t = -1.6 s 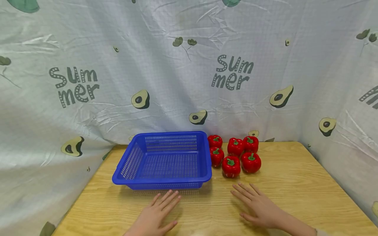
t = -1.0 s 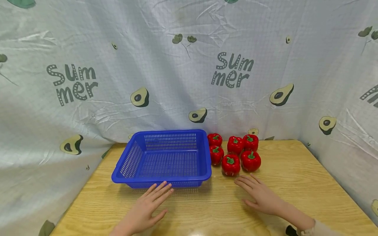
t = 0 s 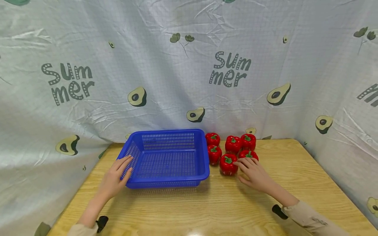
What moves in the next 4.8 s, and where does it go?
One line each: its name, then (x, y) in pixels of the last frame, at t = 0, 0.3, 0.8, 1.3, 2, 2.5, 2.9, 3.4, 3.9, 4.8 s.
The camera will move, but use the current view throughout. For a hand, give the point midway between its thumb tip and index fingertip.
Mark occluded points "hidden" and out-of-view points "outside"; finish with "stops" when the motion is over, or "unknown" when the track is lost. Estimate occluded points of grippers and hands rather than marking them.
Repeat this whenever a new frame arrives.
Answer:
red bell pepper: (229, 164) (229, 164) (229, 164) (229, 164) (228, 164) (228, 164) (228, 164) (228, 162) (228, 158) (221, 150)
right hand: (232, 170) (229, 167) (224, 163) (221, 162) (220, 163) (219, 163) (219, 163) (220, 162) (220, 157) (213, 148)

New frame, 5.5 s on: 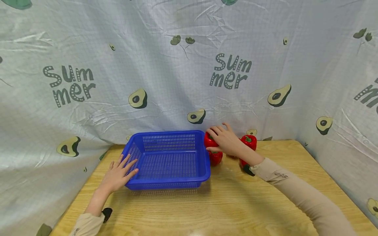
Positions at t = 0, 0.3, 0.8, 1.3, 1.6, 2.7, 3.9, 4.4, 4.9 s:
red bell pepper: (212, 141) (207, 136) (196, 135) (191, 139) (191, 141) (192, 146) (191, 149) stops
right hand: (204, 140) (199, 136) (188, 134) (183, 138) (183, 140) (184, 145) (183, 149) stops

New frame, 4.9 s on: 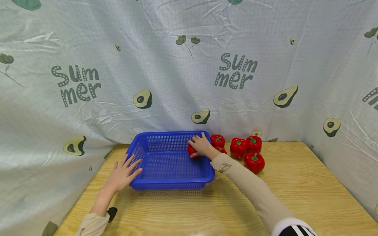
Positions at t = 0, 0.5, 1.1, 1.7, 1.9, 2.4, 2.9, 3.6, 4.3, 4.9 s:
right hand: (187, 149) (187, 148) (192, 146) (196, 149) (198, 151) (209, 154) (225, 159) (242, 162) stops

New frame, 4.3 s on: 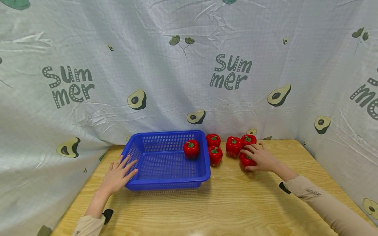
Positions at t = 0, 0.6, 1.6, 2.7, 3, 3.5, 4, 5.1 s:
red bell pepper: (249, 161) (249, 161) (248, 161) (248, 159) (246, 158) (242, 157) (236, 156) (217, 152)
right hand: (241, 160) (240, 162) (240, 161) (240, 160) (238, 159) (233, 158) (227, 157) (208, 151)

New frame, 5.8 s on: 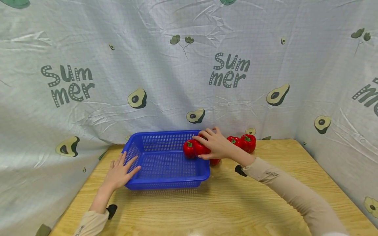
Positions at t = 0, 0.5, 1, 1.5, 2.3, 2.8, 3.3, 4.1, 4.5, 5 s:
red bell pepper: (203, 148) (193, 151) (191, 153) (191, 156) (192, 157) (192, 159) stops
right hand: (193, 147) (185, 151) (182, 154) (182, 156) (184, 157) (183, 159) (183, 161) (183, 162) (184, 159) (186, 159)

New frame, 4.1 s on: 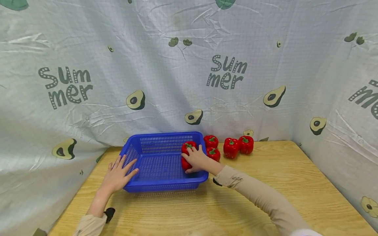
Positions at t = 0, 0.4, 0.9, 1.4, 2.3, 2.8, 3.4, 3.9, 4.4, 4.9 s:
right hand: (181, 163) (182, 161) (184, 161) (189, 161) (204, 154) (208, 150) (207, 148) (205, 152) (203, 154) (203, 156)

